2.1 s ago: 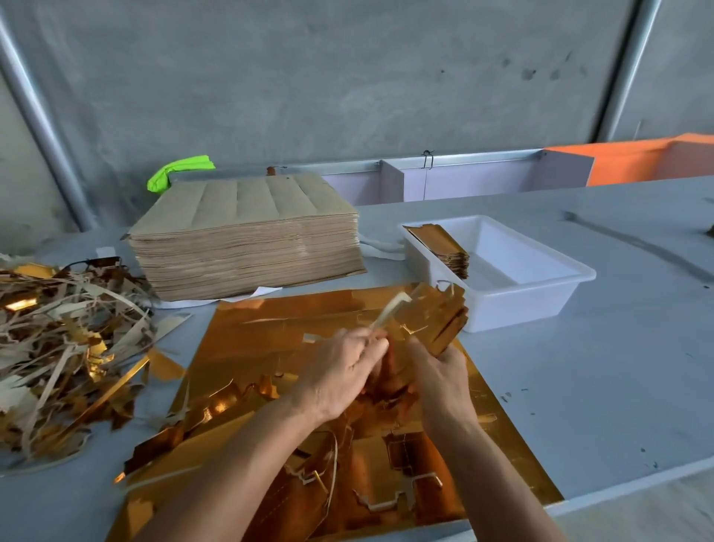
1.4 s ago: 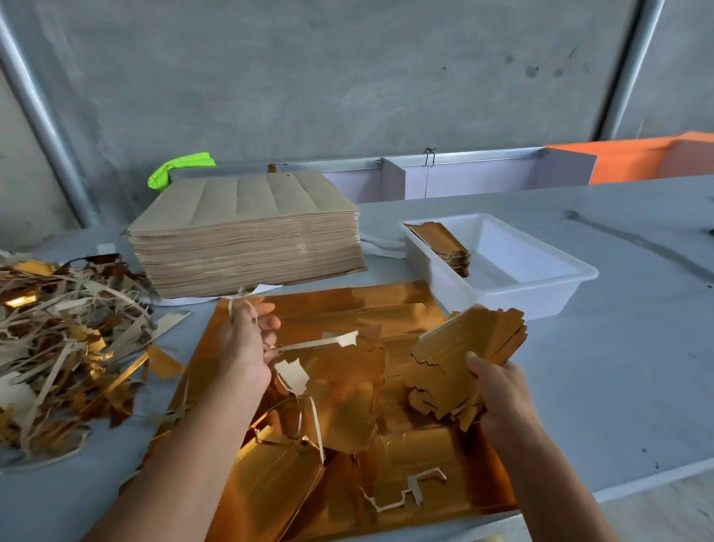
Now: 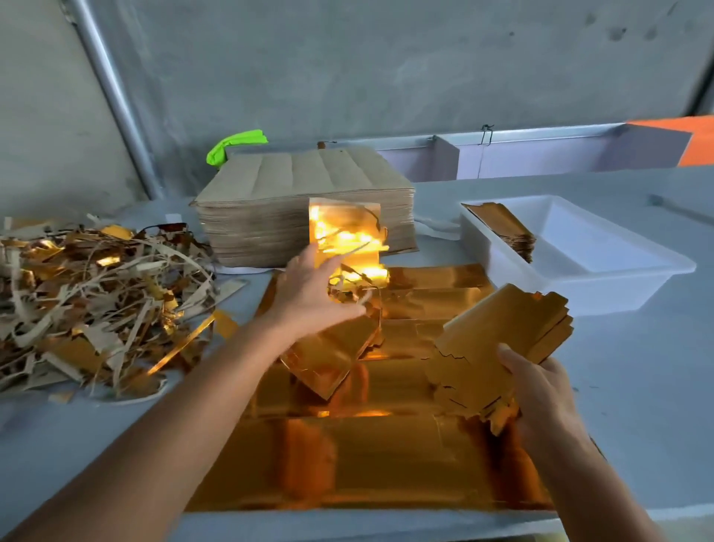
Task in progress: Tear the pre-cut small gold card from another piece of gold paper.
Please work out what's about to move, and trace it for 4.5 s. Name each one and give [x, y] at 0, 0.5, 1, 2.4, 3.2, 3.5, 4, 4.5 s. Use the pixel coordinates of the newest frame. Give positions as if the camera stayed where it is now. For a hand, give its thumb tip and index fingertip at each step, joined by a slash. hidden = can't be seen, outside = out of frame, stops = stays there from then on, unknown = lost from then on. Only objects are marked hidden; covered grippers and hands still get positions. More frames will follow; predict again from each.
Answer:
stack of small gold cards: [499, 352] [486, 356] [489, 352] [463, 334] [451, 346] [474, 353] [454, 390] [512, 396]
small gold card: [331, 355] [336, 347] [350, 304] hidden hidden hidden hidden hidden
small gold card: hidden hidden hidden [377, 344] [388, 345] [436, 358] hidden hidden
small gold card: [347, 240] [334, 301] stops
left hand: [364, 308]/[347, 253] [313, 355]/[297, 328] [307, 279]/[311, 277] [392, 374]/[385, 297] [379, 323]/[397, 346] [425, 354]/[448, 362] [348, 319]/[369, 322] [286, 340]/[269, 289]
right hand: [501, 336]/[503, 328] [493, 340]/[493, 328] [494, 340]/[495, 332] [468, 318]/[478, 313] [445, 353]/[440, 375] [454, 344]/[430, 363] [467, 378]/[450, 391] [523, 380]/[523, 388]

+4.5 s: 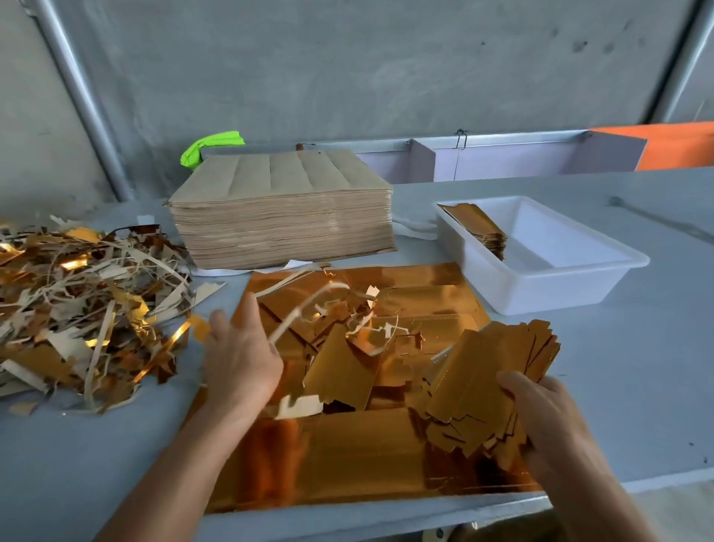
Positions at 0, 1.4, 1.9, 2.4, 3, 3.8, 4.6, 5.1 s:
stack of small gold cards: [485, 386] [454, 369] [457, 334] [428, 347] [515, 341] [543, 346] [478, 352] [453, 328]
small gold card: [338, 369] [354, 289] [426, 317] [405, 330] [384, 342] [384, 342] [373, 324] [420, 322]
small gold card: [299, 302] [299, 302] [299, 302] [299, 302] [296, 310] [311, 352] stops
gold paper offcut strips: hidden [311, 357] [358, 343] [315, 417] [329, 408] [278, 351] stops
left hand: [265, 340]/[246, 289] [324, 286]/[334, 296] [428, 352]/[435, 344] [404, 329]/[408, 262] [300, 305]/[305, 295] [363, 408]/[339, 401] [363, 340]/[359, 343] [424, 368]/[433, 357]
right hand: [495, 370]/[495, 378] [464, 348]/[467, 360] [439, 319]/[419, 344] [432, 333]/[421, 352] [522, 330]/[513, 334] [553, 341]/[537, 350] [488, 339]/[482, 349] [443, 341]/[432, 352]

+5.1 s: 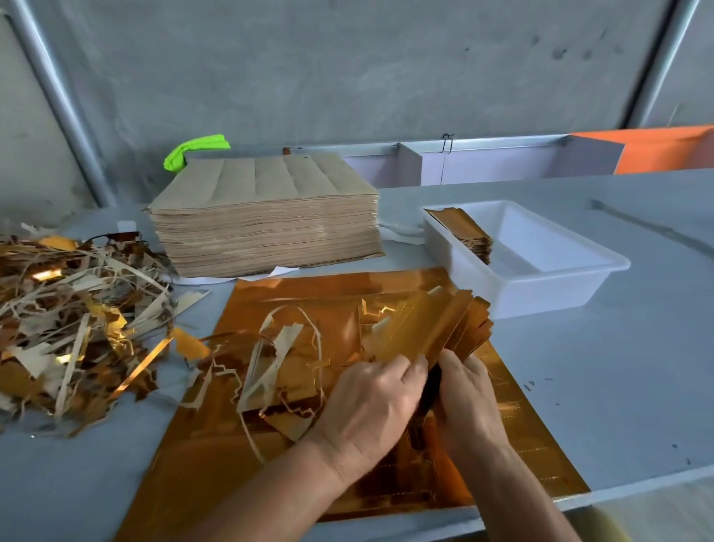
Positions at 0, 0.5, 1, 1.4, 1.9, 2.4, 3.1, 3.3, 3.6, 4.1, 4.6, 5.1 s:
stack of small gold cards: [441, 335] [464, 353] [495, 359] [445, 359] [452, 333] [439, 340] [435, 365] [482, 380] [542, 364] [478, 341] [453, 361] [471, 349]
small gold card: [290, 367] [290, 367] [290, 367] [290, 359] [373, 332] [393, 333] hidden hidden hidden hidden hidden hidden
gold paper offcut strips: [262, 374] [262, 374] [262, 374] [262, 374] [328, 331] [348, 316] [335, 361] [319, 361] [306, 373] [304, 384] [325, 370] [310, 350]
left hand: [412, 377]/[421, 365] [375, 409]/[377, 364] [347, 395]/[344, 344] [330, 362]/[327, 379] [363, 387]/[386, 361] [363, 402]/[358, 398] [364, 354]/[353, 316] [333, 339]/[326, 339] [309, 339]/[303, 345] [309, 332]/[309, 339] [363, 334]/[352, 313] [331, 288]/[331, 296]
right hand: [431, 349]/[420, 360] [467, 339]/[457, 334] [499, 343]/[498, 338] [451, 345]/[447, 349] [432, 329]/[416, 343] [429, 337]/[435, 351] [427, 354]/[443, 355] [464, 380]/[465, 364] [532, 358]/[538, 356] [473, 336]/[480, 339] [452, 354]/[459, 363] [470, 341]/[477, 350]

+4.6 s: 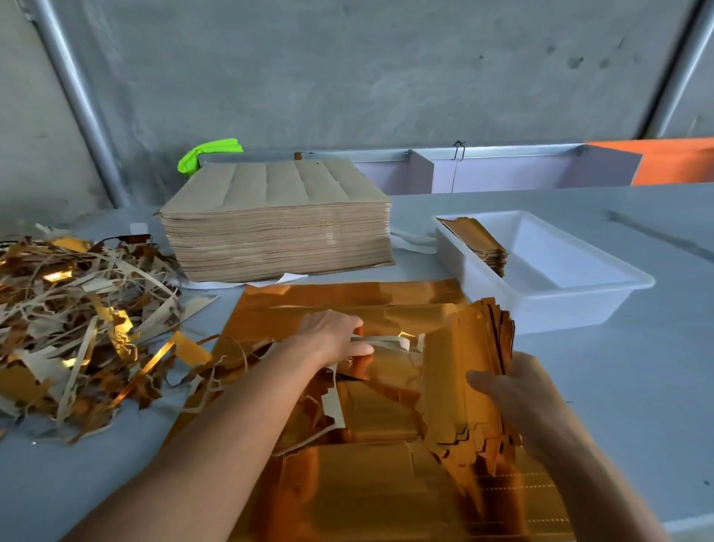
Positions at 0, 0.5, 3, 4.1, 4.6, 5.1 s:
stack of small gold cards: [466, 380] [486, 368] hidden hidden [316, 348] [338, 321]
gold paper offcut strips: [332, 386] [316, 366] hidden hidden hidden hidden
left hand: [372, 347]/[361, 324] [340, 298]/[341, 307] unknown
right hand: [465, 373]/[473, 383] [485, 360]/[493, 369] unknown

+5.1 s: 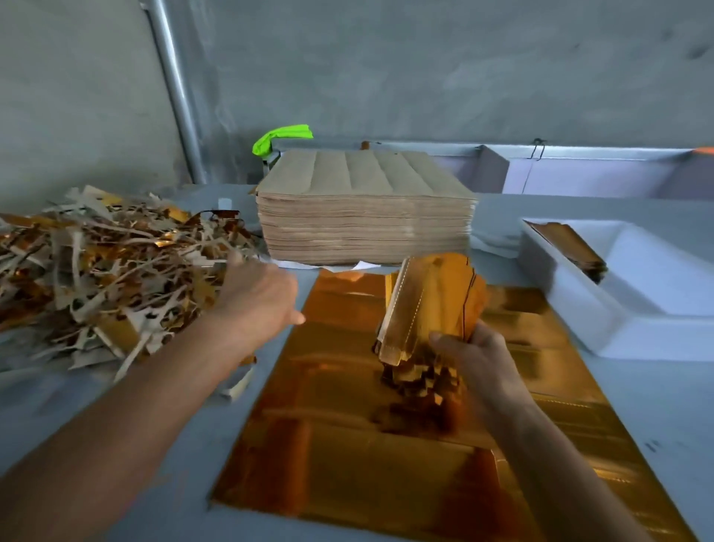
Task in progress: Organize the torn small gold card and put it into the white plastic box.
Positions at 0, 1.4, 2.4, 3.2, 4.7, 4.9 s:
stack of small gold cards: [430, 316] [469, 332] [433, 345] [435, 352] [455, 324] [448, 329]
left hand: [312, 306]/[285, 299] [438, 352]/[438, 356] [428, 348]/[419, 334] [432, 345]/[424, 344] [427, 348]/[426, 330] [420, 329]/[422, 323]
right hand: [431, 331]/[431, 306] [485, 351]/[491, 326] [479, 325]/[463, 349] [479, 329]/[460, 342] [466, 341]/[464, 321] [463, 342]/[454, 324]

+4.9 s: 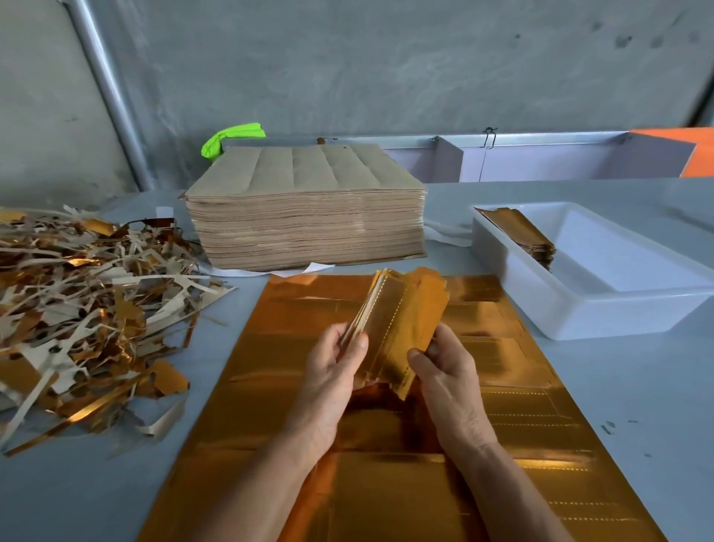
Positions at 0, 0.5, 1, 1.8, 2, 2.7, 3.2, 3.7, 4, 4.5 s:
stack of small gold cards: [396, 330] [389, 335] [402, 347] [402, 322] [419, 315] [518, 226] [563, 214] [532, 202] [525, 215] [517, 216]
left hand: [366, 334]/[370, 325] [372, 344]/[375, 326] [382, 359]/[387, 347] [382, 322]/[391, 308] [401, 303]/[382, 292] [488, 239]/[487, 235] [542, 227]/[526, 211] [515, 215]/[509, 203] [520, 220]/[507, 221] [525, 237]/[509, 235]
right hand: [413, 342]/[402, 324] [411, 348]/[396, 327] [443, 301]/[411, 302] [445, 289]/[421, 300] [448, 297]/[436, 315] [534, 248]/[545, 236] [582, 242]/[583, 229] [556, 224]/[554, 212] [551, 235]/[544, 232] [548, 239]/[535, 242]

